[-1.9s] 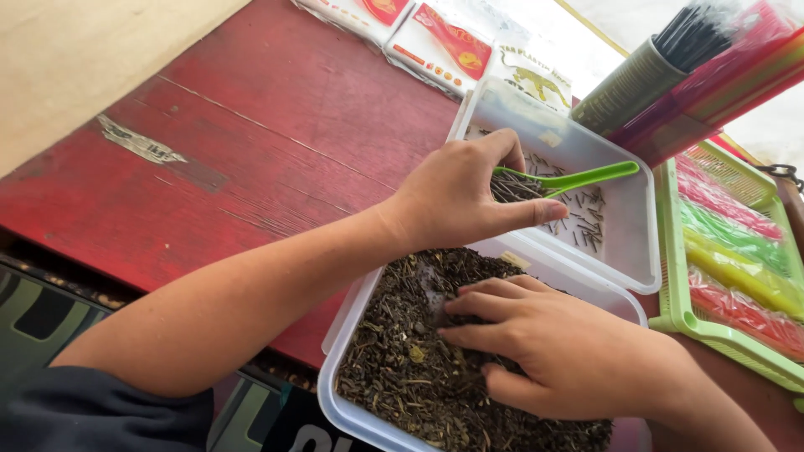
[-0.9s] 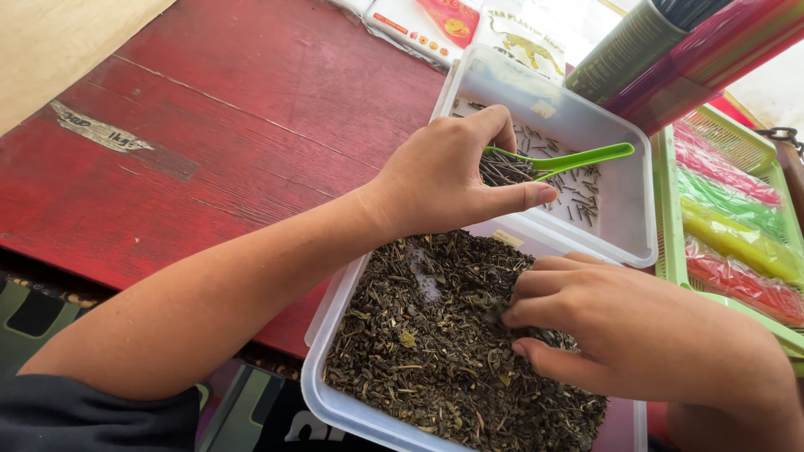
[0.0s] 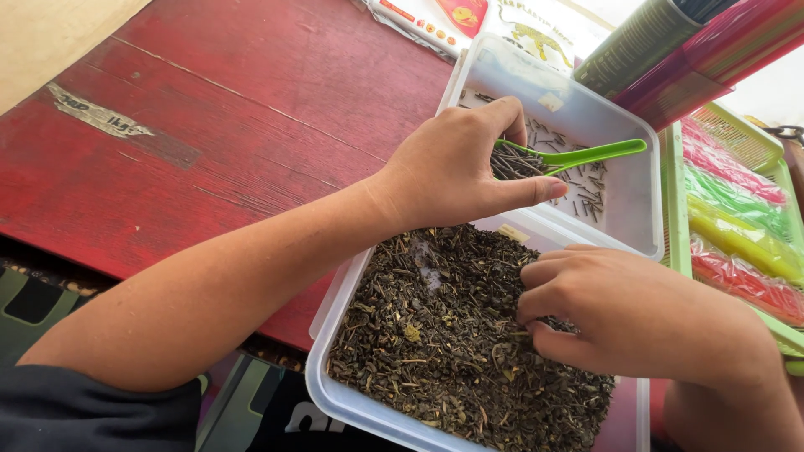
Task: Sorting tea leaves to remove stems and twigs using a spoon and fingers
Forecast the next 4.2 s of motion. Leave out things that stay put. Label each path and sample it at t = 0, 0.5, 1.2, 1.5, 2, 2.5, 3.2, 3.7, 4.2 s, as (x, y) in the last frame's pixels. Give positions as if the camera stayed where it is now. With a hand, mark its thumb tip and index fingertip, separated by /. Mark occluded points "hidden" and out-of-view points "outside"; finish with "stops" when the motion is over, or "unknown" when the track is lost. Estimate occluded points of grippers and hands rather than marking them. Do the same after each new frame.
green plastic spoon: (555, 161) (557, 160) (559, 167) (560, 165) (531, 175) (529, 182) (570, 179) (583, 168) (630, 142)
spoonful of tea stems: (515, 162) (514, 161) (516, 169) (517, 169) (516, 175) (508, 182) (524, 181) (535, 173) (584, 140)
left hand: (562, 191)/(511, 149) (561, 190)/(513, 150) (556, 205)/(514, 153) (536, 199)/(519, 151) (534, 210)/(531, 163) (527, 216)/(525, 173) (551, 219)/(534, 166) (564, 218)/(551, 158) (530, 160)/(555, 52)
right hand: (532, 337)/(557, 348) (479, 310)/(467, 304) (477, 320)/(490, 318) (492, 301)/(505, 301) (570, 188)/(570, 184) (529, 173)/(534, 172) (611, 203)/(601, 167) (648, 177)/(655, 162) (709, 156)/(725, 139)

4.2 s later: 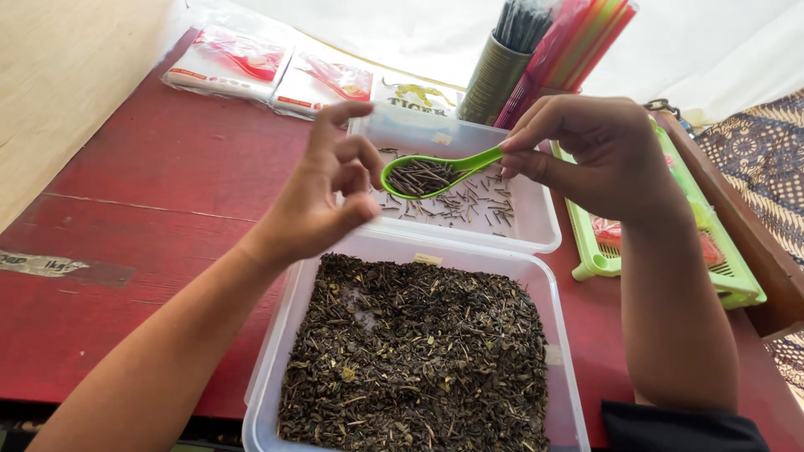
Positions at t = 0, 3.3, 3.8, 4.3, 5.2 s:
green plastic spoon: (452, 169) hidden (510, 121) (484, 143) (533, 142)
clear plastic tub with sorted stems: (455, 186) (413, 223) (428, 166) (424, 182) (459, 187)
spoonful of tea stems: (420, 177) hidden (480, 119) (458, 143) (503, 142)
left hand: (382, 204)/(373, 122) (249, 205)/(261, 215) (328, 153)/(312, 172) (336, 172)/(309, 183) (476, 398)/(517, 335)

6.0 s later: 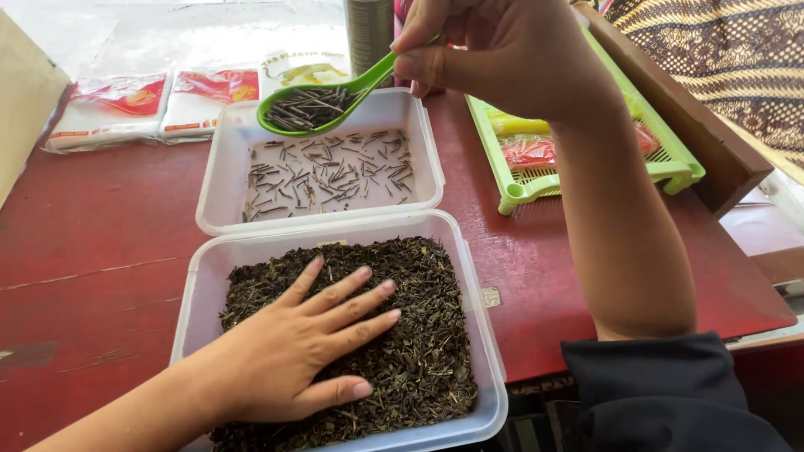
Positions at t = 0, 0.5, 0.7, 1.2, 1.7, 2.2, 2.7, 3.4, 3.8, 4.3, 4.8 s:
green plastic spoon: (339, 98) (339, 100) (340, 99) (346, 103) (351, 88) (352, 73) (344, 82) (332, 100) (263, 211) (265, 322) (316, 325)
clear plastic tub with sorted stems: (324, 163) (324, 163) (324, 163) (321, 164) (292, 155) (311, 233) (323, 316) (328, 333) (336, 330) stops
spoonful of tea stems: (308, 109) (308, 109) (309, 109) (319, 116) (322, 99) (320, 80) (315, 90) (301, 109) (226, 230) (235, 333) (288, 344)
left hand: (368, 387)/(400, 314) (264, 279)/(277, 238) (238, 238)/(247, 217) (203, 235)/(217, 234) (182, 212)/(159, 201) (155, 340)/(130, 328) outside outside outside (187, 212)/(176, 230) (181, 211)/(174, 229)
right hand: (399, 68)/(403, 49) (398, 63)/(399, 46) (393, 69)/(394, 53) (400, 71)/(399, 56) (404, 63)/(411, 48) (413, 46)/(420, 34) (403, 60)/(404, 44) (395, 67)/(399, 68) (333, 183)/(335, 163) (320, 323)/(324, 316) (370, 311)/(362, 297)

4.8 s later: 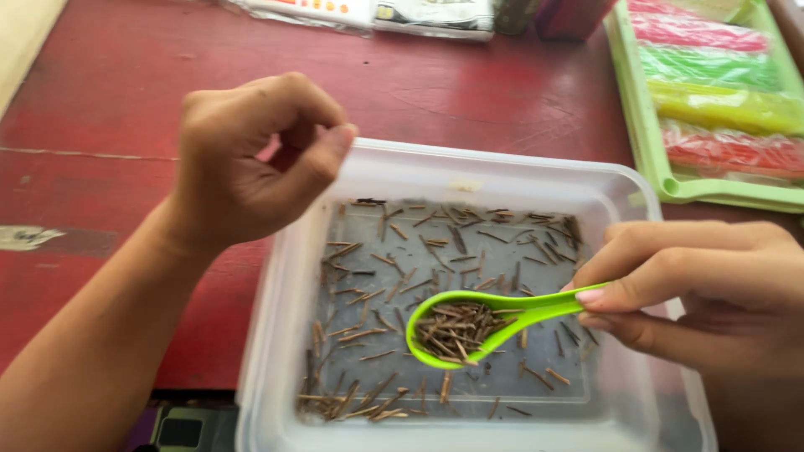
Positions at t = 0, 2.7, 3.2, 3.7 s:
green plastic spoon: (500, 318) (644, 317) (651, 323) (635, 254)
spoonful of tea stems: (457, 330) (611, 351) (616, 360) (591, 275)
right hand: (592, 322)/(589, 304) (715, 289)/(727, 295) (734, 298)/(733, 299) (701, 235)/(722, 230)

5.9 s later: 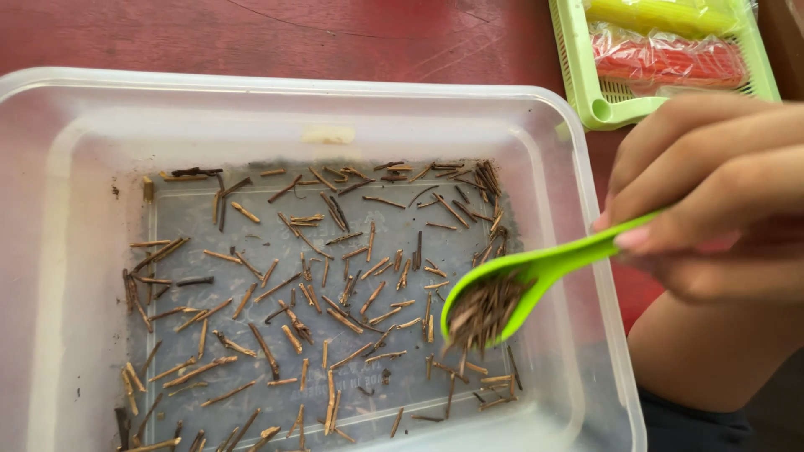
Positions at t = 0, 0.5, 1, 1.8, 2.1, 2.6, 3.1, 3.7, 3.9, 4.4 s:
green plastic spoon: (528, 276) (542, 220) (559, 210) (251, 241) (193, 225) (204, 234) (196, 234) (213, 253) (277, 281) (513, 265)
spoonful of tea stems: (482, 311) (492, 244) (509, 235) (178, 273) (118, 256) (132, 260) (123, 255) (114, 284) (174, 313) (437, 256)
right hand: (610, 261)/(624, 249) (609, 194)/(642, 197) (637, 179)/(679, 174) (358, 227)/(363, 214) (287, 211)/(288, 202) (308, 221)/(302, 214) (296, 215)/(292, 208) (314, 236)/(321, 227) (385, 270)/(392, 247) (631, 281)/(636, 263)

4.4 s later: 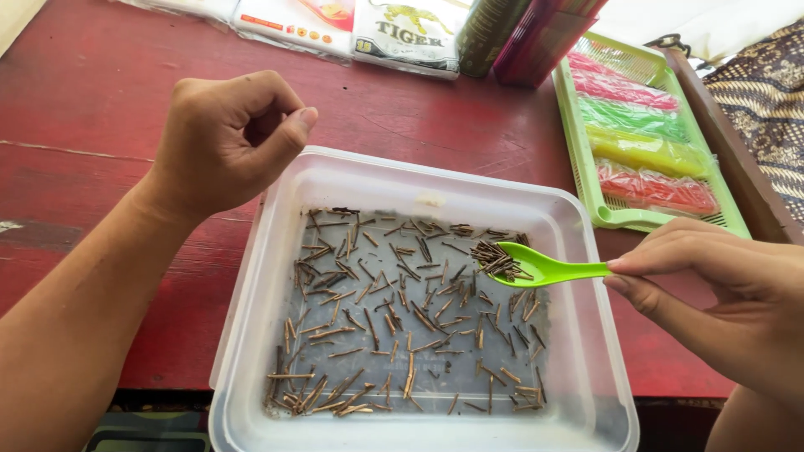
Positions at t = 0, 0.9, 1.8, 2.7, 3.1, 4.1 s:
green plastic spoon: (545, 269) (561, 339) (536, 360) (439, 249) (433, 248) (568, 300)
spoonful of tea stems: (499, 261) (496, 341) (469, 370) (397, 247) (394, 246) (521, 286)
right hand: (613, 278)/(614, 267) (637, 364)/(627, 342) (617, 367)/(615, 349) (499, 254)/(501, 240) (491, 252)/(495, 239) (633, 326)/(635, 305)

